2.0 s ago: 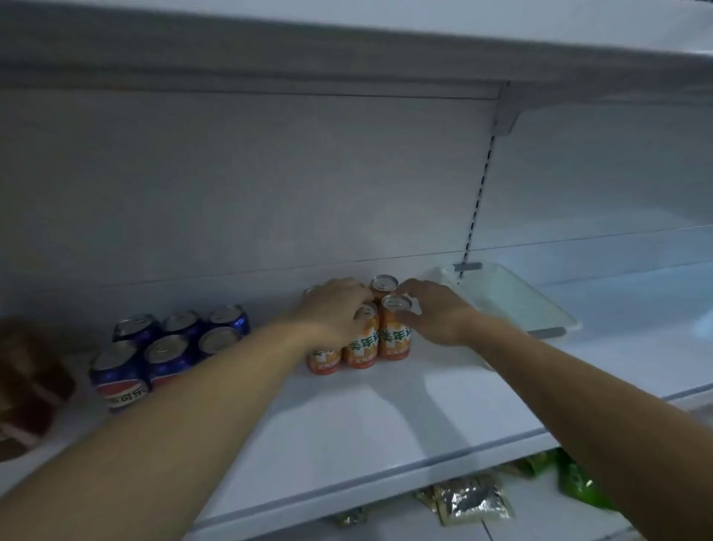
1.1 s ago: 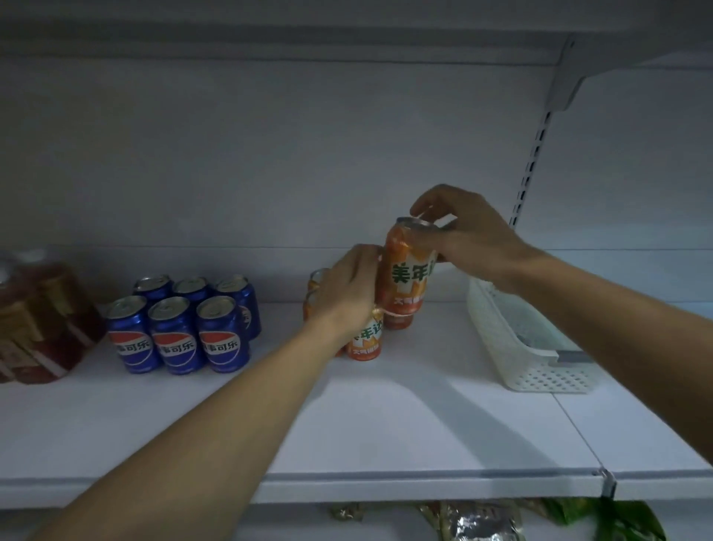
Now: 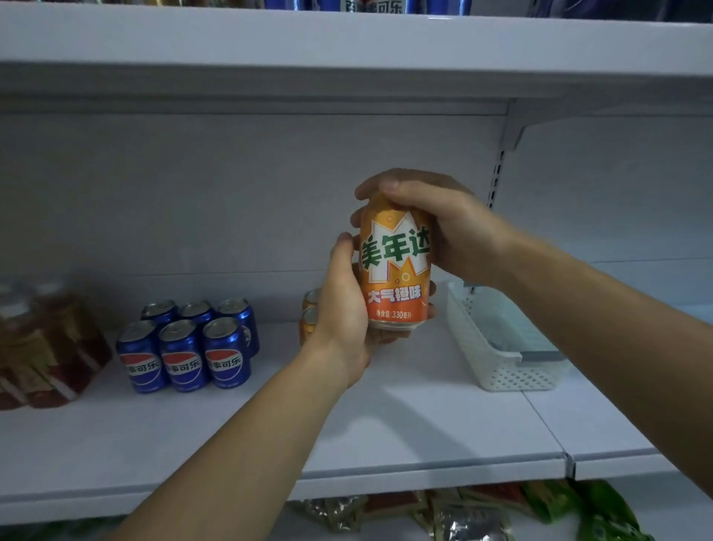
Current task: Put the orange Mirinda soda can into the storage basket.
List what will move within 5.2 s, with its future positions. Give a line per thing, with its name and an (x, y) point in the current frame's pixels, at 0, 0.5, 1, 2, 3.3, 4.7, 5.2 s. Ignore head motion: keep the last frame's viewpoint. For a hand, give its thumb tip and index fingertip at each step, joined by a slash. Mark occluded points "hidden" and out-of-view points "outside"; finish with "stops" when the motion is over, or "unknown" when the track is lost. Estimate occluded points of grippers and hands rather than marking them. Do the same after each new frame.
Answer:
orange Mirinda can: (396, 263) (445, 280) (462, 274) (421, 279) (418, 286) (413, 294) (416, 297)
left hand: (352, 237)/(412, 256) (396, 245)/(466, 271) (411, 234)/(483, 264) (392, 259)/(423, 273) (400, 267)/(404, 270) (390, 281)/(412, 277) (388, 279)/(415, 279)
right hand: (378, 195)/(360, 199) (413, 192)/(395, 218) (427, 165)/(399, 201) (421, 229)/(401, 237) (413, 238)/(393, 247) (416, 251)/(398, 252) (418, 254)/(403, 255)

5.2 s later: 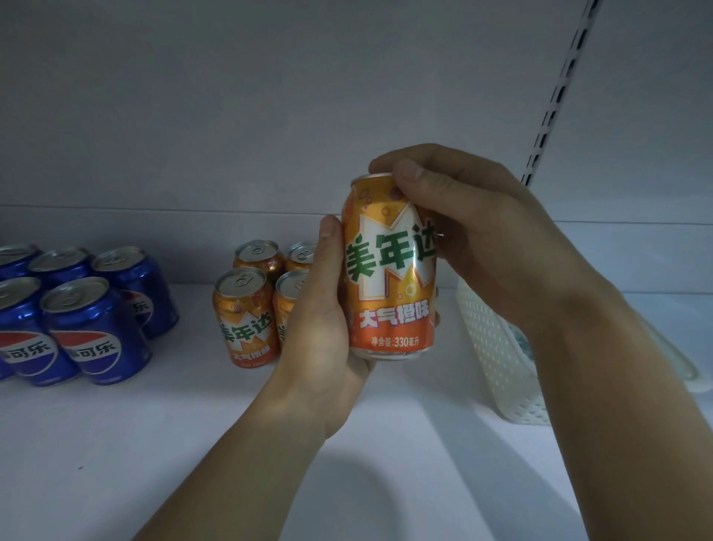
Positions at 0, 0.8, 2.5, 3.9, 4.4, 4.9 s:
orange Mirinda can: (390, 267) (414, 251) (387, 250) (346, 326) (369, 349) (369, 349)
orange Mirinda can: hidden hidden hidden hidden (366, 268) (382, 255)
left hand: (338, 226)/(401, 230) (364, 220)/(430, 266) (370, 300)/(347, 202) (310, 301)/(317, 283) (310, 291)/(320, 283) (311, 281)/(320, 279)
right hand: (405, 173)/(377, 179) (428, 157)/(399, 210) (386, 258)/(373, 188) (343, 336)/(346, 275) (366, 224)/(372, 213) (381, 224)/(394, 200)

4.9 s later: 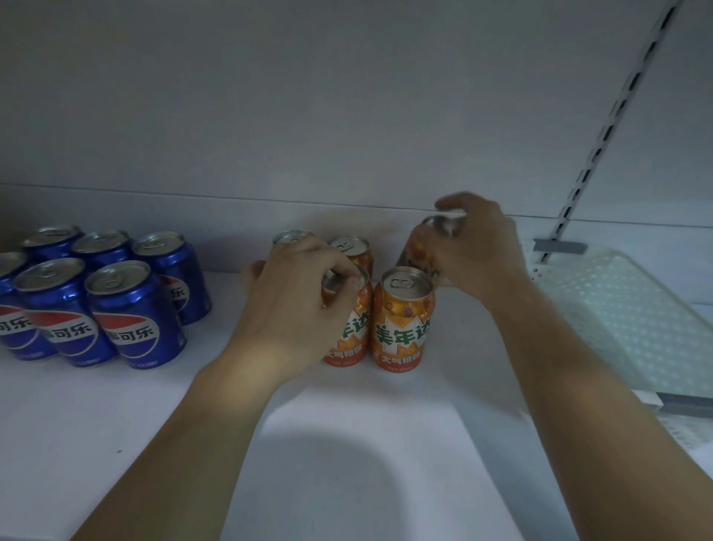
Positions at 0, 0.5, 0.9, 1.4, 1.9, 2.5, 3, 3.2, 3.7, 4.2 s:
orange Mirinda can: (429, 250) (456, 206) (439, 197) (450, 210) (460, 219) (460, 221) (470, 218) (463, 220) (459, 216) (457, 220)
left hand: (355, 274)/(363, 273) (375, 207)/(459, 221) (370, 220)/(443, 213) (378, 214)/(432, 216) (398, 211)/(457, 221) (394, 211)/(445, 215) (449, 213)/(464, 238) (434, 220)/(449, 241) (391, 224)/(447, 215) (412, 220)/(432, 220)
right hand: (427, 217)/(440, 193) (500, 85)/(463, 58) (507, 101)/(447, 101) (491, 90)/(433, 86) (493, 104)/(433, 104) (491, 115)/(429, 123) (483, 121)/(437, 113) (481, 119)/(430, 113) (479, 115)/(438, 97) (475, 139)/(434, 124)

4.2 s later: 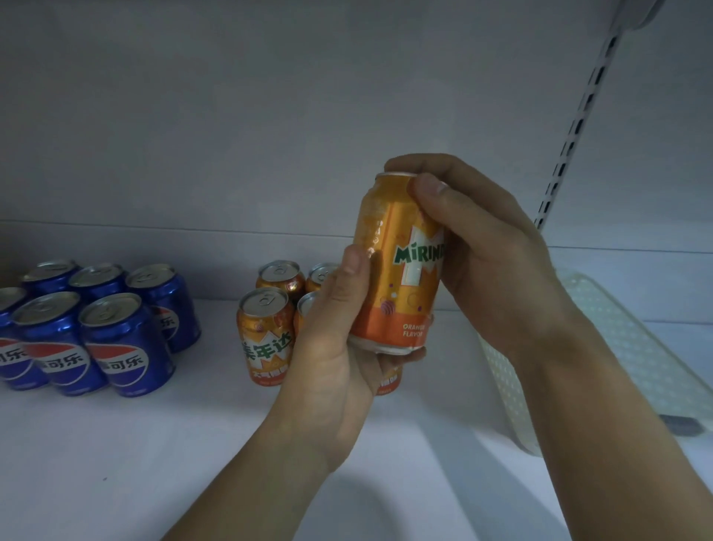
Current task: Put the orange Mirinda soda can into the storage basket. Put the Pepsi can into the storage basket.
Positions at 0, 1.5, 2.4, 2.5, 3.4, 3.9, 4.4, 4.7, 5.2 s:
orange Mirinda can: (400, 263) (404, 264) (389, 243) (389, 253) (405, 252) (454, 269) (611, 331) (585, 389) (579, 367)
left hand: (368, 260)/(394, 256) (351, 267)/(403, 255) unknown
right hand: (419, 191)/(388, 176) (434, 175)/(394, 168) (385, 311)/(368, 196) (388, 316)/(364, 197) (427, 326)/(416, 225) (432, 320)/(420, 224) (600, 384)/(562, 299) (591, 405)/(536, 366) (578, 340)/(560, 302)

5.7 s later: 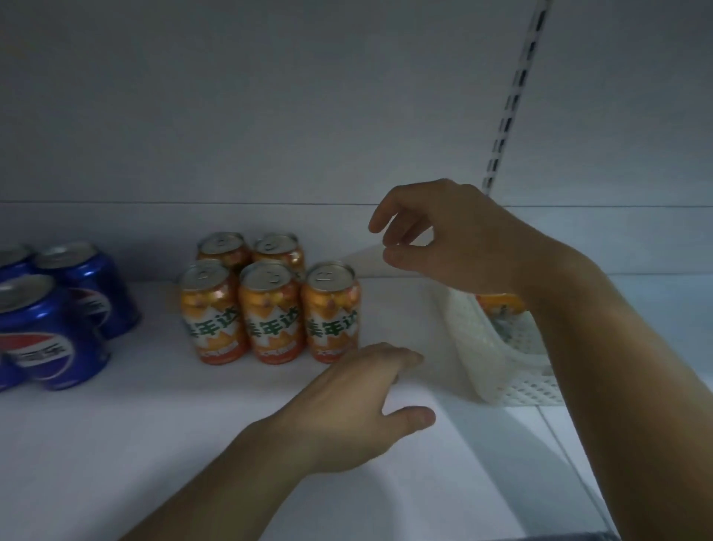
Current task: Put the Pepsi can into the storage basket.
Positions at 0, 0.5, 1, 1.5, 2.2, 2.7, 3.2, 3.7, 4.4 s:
orange Mirinda can: (273, 312) (268, 312) (240, 239) (286, 214) (331, 216) (334, 224) (339, 230) (331, 230) (319, 219)
left hand: (435, 402)/(427, 337) (300, 406)/(311, 383) (107, 246)/(155, 235) (213, 225)/(272, 210) (278, 213)/(345, 236) (284, 218)/(361, 227) (274, 213)/(366, 229) (275, 210)/(366, 233) (251, 215)/(332, 215)
right hand: (381, 252)/(369, 233) (232, 282)/(252, 260) (211, 170)/(242, 108) (290, 110)/(297, 94) (319, 130)/(301, 134) (346, 122)/(302, 130) (320, 136)/(311, 97) (329, 129)/(296, 141) (329, 126)/(307, 141)

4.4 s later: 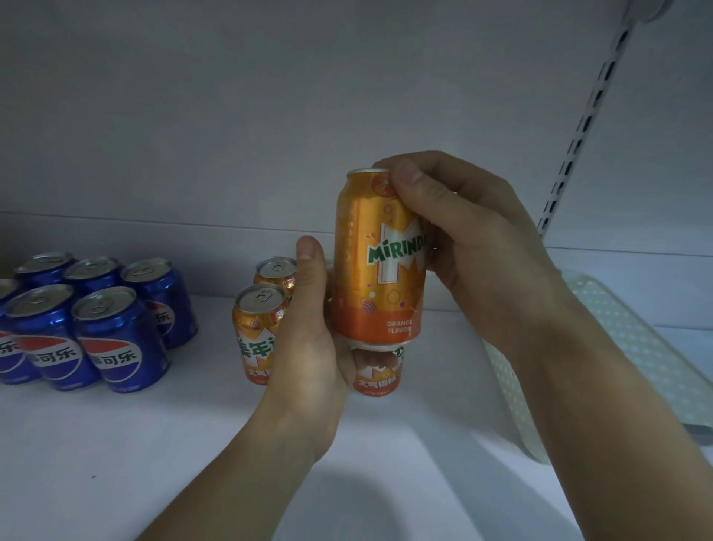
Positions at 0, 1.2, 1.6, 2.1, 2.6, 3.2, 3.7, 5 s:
orange Mirinda can: (381, 259) (396, 269) (392, 270) (403, 261) (409, 281) (378, 272) (329, 266) (313, 340)
left hand: (324, 254)/(394, 256) (363, 261)/(386, 244) (349, 261)/(379, 250) (355, 269)/(406, 268) (350, 273)/(411, 297) (409, 332)/(358, 217) (365, 323)/(290, 196) (263, 315)/(266, 289)
right hand: (402, 177)/(376, 186) (412, 188)/(388, 189) (411, 189)/(381, 182) (429, 174)/(393, 200) (430, 186)/(394, 223) (382, 267)/(380, 190) (338, 259)/(325, 167) (293, 322)/(300, 281)

